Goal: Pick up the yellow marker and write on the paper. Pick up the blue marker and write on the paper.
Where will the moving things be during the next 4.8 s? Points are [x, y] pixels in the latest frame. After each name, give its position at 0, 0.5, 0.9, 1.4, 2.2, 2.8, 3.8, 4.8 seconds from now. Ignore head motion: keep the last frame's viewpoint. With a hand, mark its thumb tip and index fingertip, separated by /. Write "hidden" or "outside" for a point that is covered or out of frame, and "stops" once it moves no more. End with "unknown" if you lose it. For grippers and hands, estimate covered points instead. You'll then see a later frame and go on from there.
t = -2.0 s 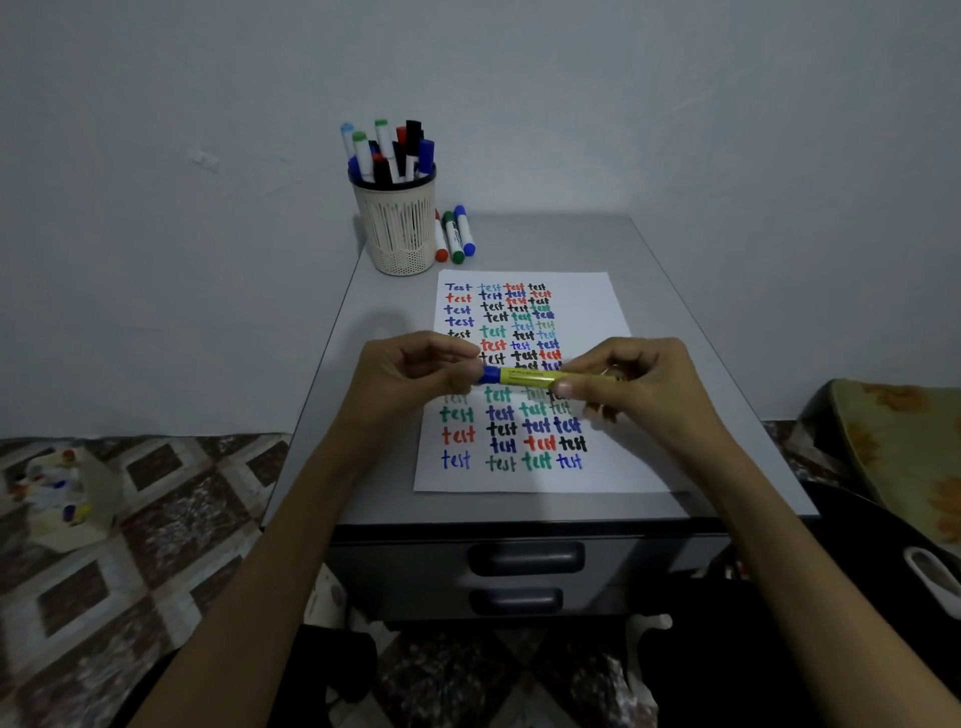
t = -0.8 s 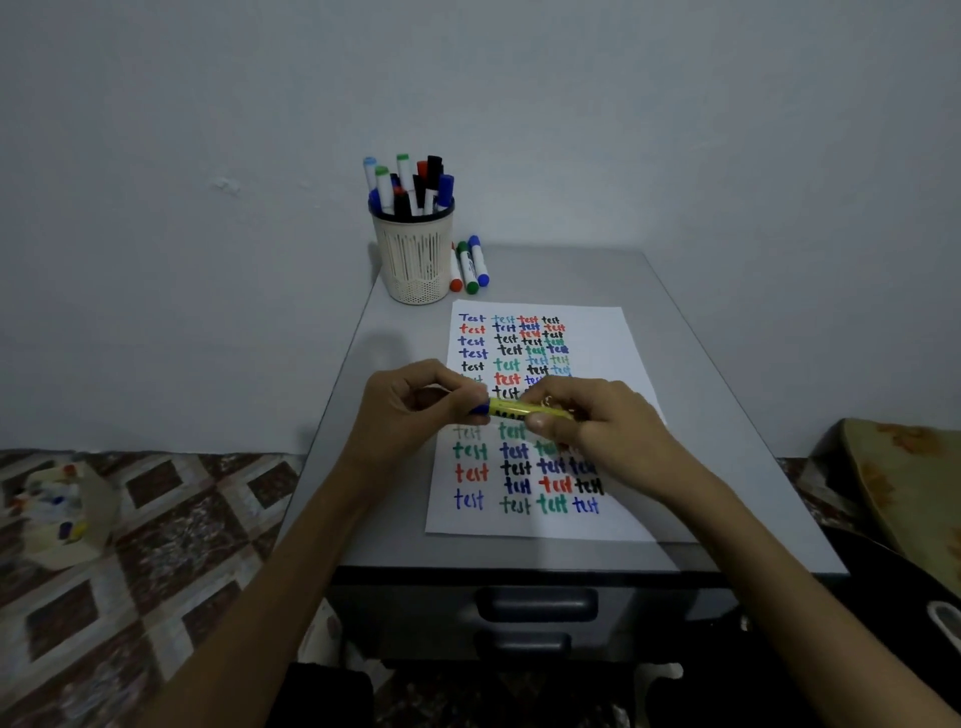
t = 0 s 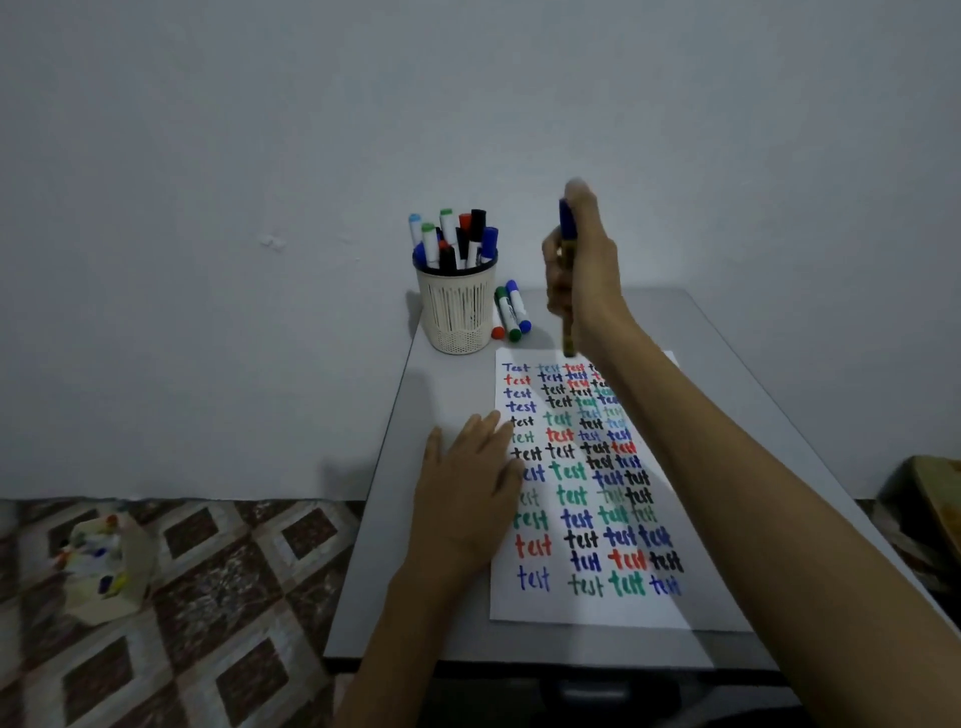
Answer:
yellow marker with blue cap: [568, 278] [465, 219] [478, 241] [478, 241] [467, 244] [477, 253] stops
blue marker with white barrel: [518, 306] [518, 306] [517, 301] [545, 301] [451, 184] [492, 209] [607, 438] [660, 314]
blue marker cap: [512, 285] [512, 285] [512, 286] [535, 285] [410, 162] [466, 179] hidden [532, 458]
left hand: [520, 447]/[511, 407] [519, 455]/[508, 405] [522, 451]/[509, 406] [522, 452]/[508, 406] [520, 456]/[508, 407] [521, 456]/[511, 410] [569, 478]/[567, 444] [562, 480]/[551, 426]
right hand: [565, 190]/[552, 257] [456, 199]/[476, 161] [520, 339]/[515, 323] [540, 309]/[557, 300] [444, 203]/[461, 161] [458, 222]/[482, 198] [553, 451]/[597, 436] [617, 333]/[641, 326]

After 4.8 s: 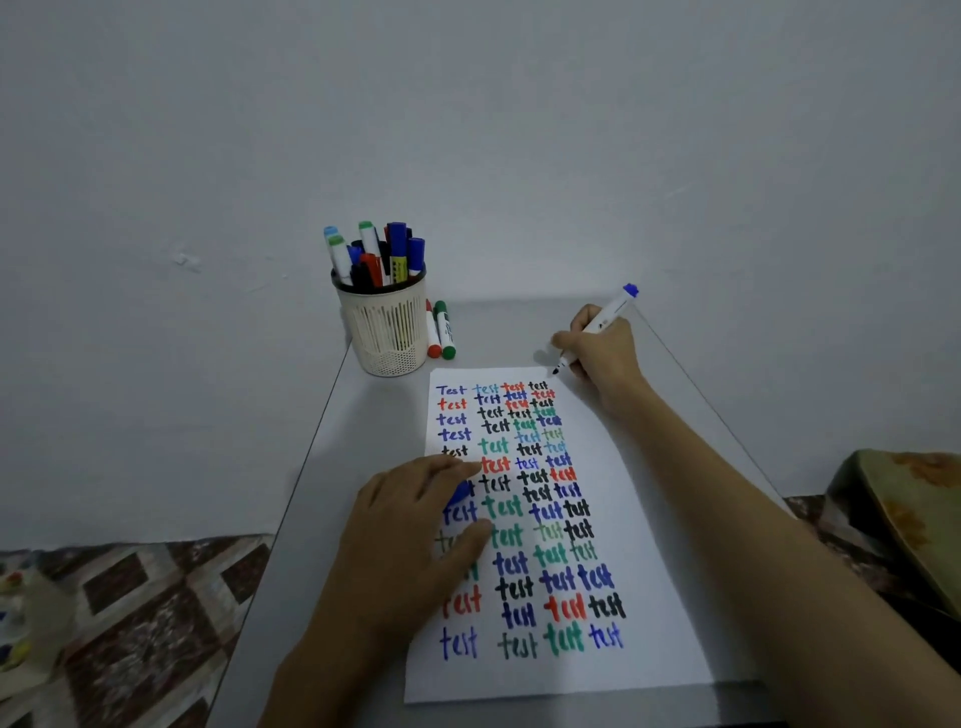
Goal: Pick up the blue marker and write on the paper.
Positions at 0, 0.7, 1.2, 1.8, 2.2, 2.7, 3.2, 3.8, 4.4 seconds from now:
blue marker with white barrel: [596, 326] [586, 333] [587, 331] [597, 329] [602, 333] [602, 332] [600, 330] [626, 281] [562, 448]
blue marker cap: [458, 492] [460, 490] [460, 490] [458, 490] [459, 490] [458, 491] [458, 489] [428, 494] [409, 493]
left hand: [488, 518]/[480, 454] [488, 517]/[480, 459] [489, 516]/[481, 460] [489, 516]/[481, 459] [489, 517]/[481, 457] [488, 518]/[480, 457] [486, 518]/[479, 457] [455, 489]/[454, 481] [426, 487]/[424, 465]
right hand: [556, 346]/[577, 339] [548, 355]/[569, 348] [550, 356]/[567, 348] [562, 351]/[579, 342] [564, 354]/[584, 348] [566, 356]/[585, 349] [565, 354]/[583, 347] [631, 265]/[615, 270] [541, 458]/[562, 437]

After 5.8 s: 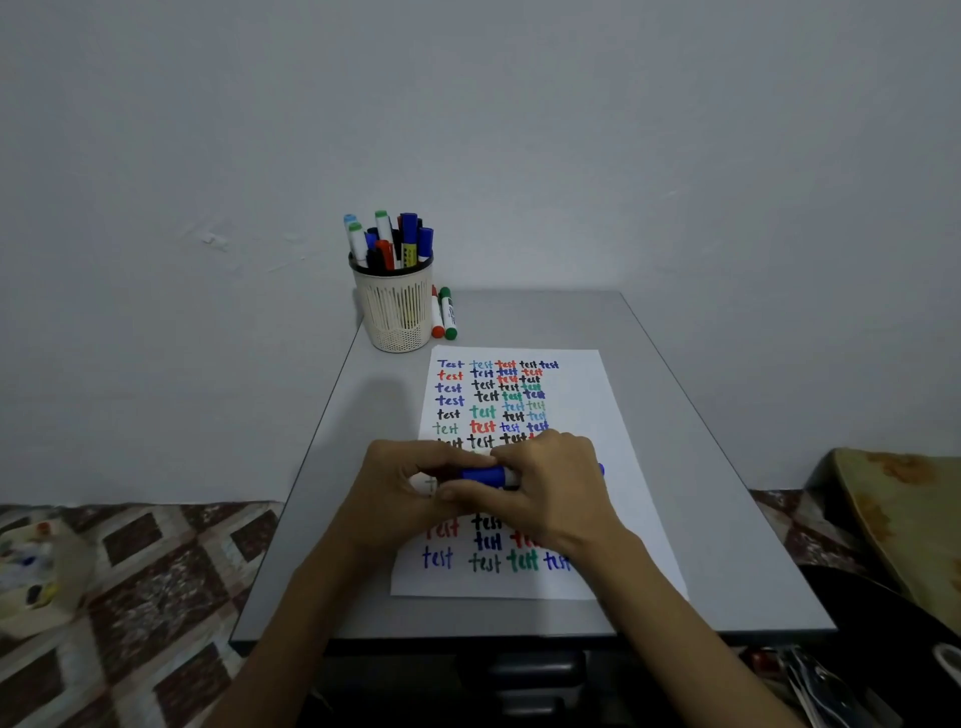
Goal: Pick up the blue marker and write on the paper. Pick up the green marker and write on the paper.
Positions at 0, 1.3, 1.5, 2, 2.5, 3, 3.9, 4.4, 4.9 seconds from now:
blue marker with white barrel: [520, 477] [395, 216] [399, 253] stops
green marker with white barrel: [447, 314] [447, 314] [447, 314] [458, 318] [488, 382] [510, 430] [619, 322] [591, 322] [580, 327]
blue marker cap: [482, 477] [388, 171] [396, 225] stops
green marker cap: [444, 293] [444, 293] [444, 293] [444, 302] [448, 418] [449, 430] [451, 452] [446, 463] [444, 462]
left hand: [484, 483]/[488, 448] [431, 432]/[422, 391] [433, 435]/[423, 392] [434, 436]/[424, 393] [470, 431]/[447, 372] [476, 460]/[482, 464] [455, 458]/[471, 422] [461, 464]/[473, 440] [462, 462]/[473, 439]
right hand: [448, 479]/[500, 491] [395, 191]/[401, 160] [434, 200]/[421, 186] [470, 329]/[467, 317] [527, 350]/[512, 347] [462, 437]/[475, 442] [571, 315]/[586, 315] [548, 346]/[565, 339] [544, 349]/[559, 343]

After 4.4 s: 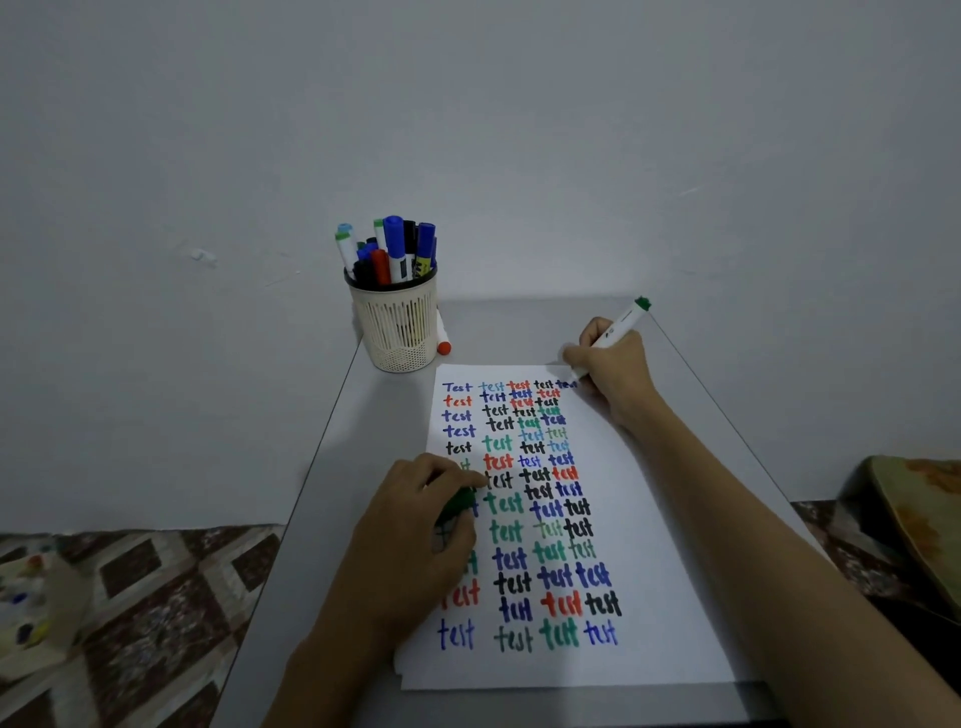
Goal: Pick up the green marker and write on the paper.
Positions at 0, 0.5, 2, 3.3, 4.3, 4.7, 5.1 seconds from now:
green marker with white barrel: [614, 335] [601, 340] [608, 339] [648, 335] [549, 420] [507, 442] [496, 465]
green marker cap: [456, 504] [455, 503] [454, 503] [450, 504] [449, 465] [443, 464] [453, 473]
left hand: [474, 508]/[488, 476] [475, 505]/[487, 475] [475, 504]/[487, 476] [466, 506]/[459, 471] [458, 478]/[464, 454] [452, 475]/[456, 450] [467, 486]/[461, 455]
right hand: [565, 361]/[585, 354] [561, 365]/[579, 358] [569, 365]/[587, 359] [589, 339]/[618, 340] [545, 376]/[571, 400] [504, 414]/[529, 419] [487, 432]/[503, 471]

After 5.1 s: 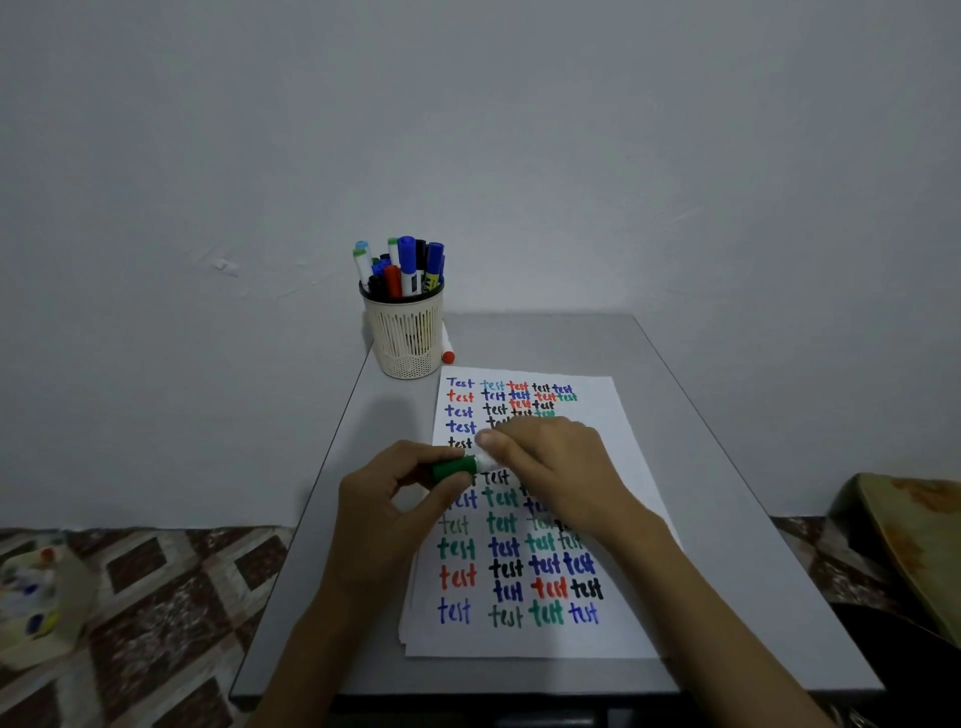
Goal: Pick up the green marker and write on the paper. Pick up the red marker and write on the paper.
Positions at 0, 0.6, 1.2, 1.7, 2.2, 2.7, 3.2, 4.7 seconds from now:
green marker with white barrel: [494, 461] [530, 457] [538, 368] [430, 220] [411, 260] stops
red marker with white barrel: [446, 342] [446, 342] [446, 342] [446, 342] [446, 342] [446, 343] [531, 304] [604, 351]
green marker cap: [455, 468] [511, 455] [533, 324] [443, 172] [411, 221] stops
red marker cap: hidden hidden hidden hidden hidden hidden [496, 317] [461, 487]
left hand: [467, 477]/[462, 451] [479, 481]/[467, 437] [471, 475]/[437, 426] [466, 476]/[433, 421] [464, 481]/[435, 421] [458, 482]/[434, 419] [465, 474]/[437, 422] [474, 488]/[485, 472]
right hand: [486, 430]/[500, 468] [466, 437]/[509, 472] [509, 336]/[513, 338] [418, 192]/[444, 162] [426, 224]/[416, 191] [445, 361]/[446, 336] [554, 295]/[564, 293] [553, 363]/[581, 362]

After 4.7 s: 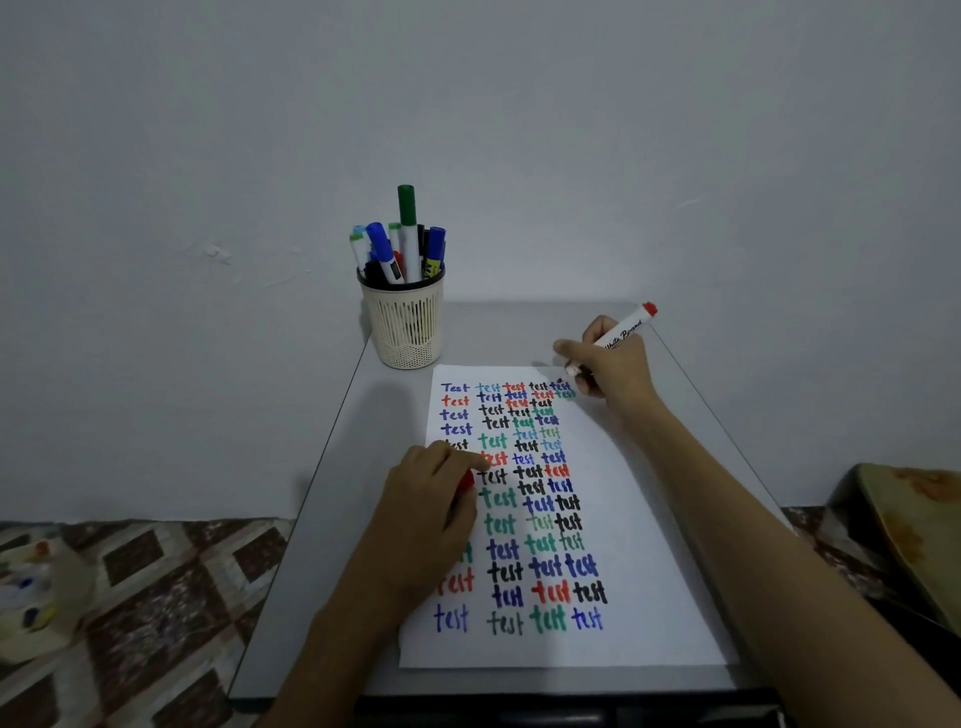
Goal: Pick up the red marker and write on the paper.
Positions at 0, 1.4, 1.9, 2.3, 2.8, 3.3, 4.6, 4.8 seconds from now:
red marker with white barrel: [613, 339] [609, 351] [603, 351] [607, 349] [617, 350] [647, 350] [508, 450] [498, 463]
red marker cap: [466, 480] [462, 480] [462, 480] [463, 479] [462, 480] [460, 476] [444, 465] [445, 465]
left hand: [479, 481]/[490, 465] [477, 482]/[489, 464] [477, 480]/[489, 460] [478, 480]/[488, 463] [477, 482]/[490, 462] [470, 487]/[484, 450] [474, 472]/[459, 446] [470, 474]/[457, 445]
right hand: [558, 353]/[588, 351] [569, 370]/[586, 364] [564, 376]/[580, 369] [570, 371]/[587, 365] [579, 366]/[594, 363] [591, 336]/[620, 347] [504, 440]/[516, 436] [492, 455]/[490, 443]

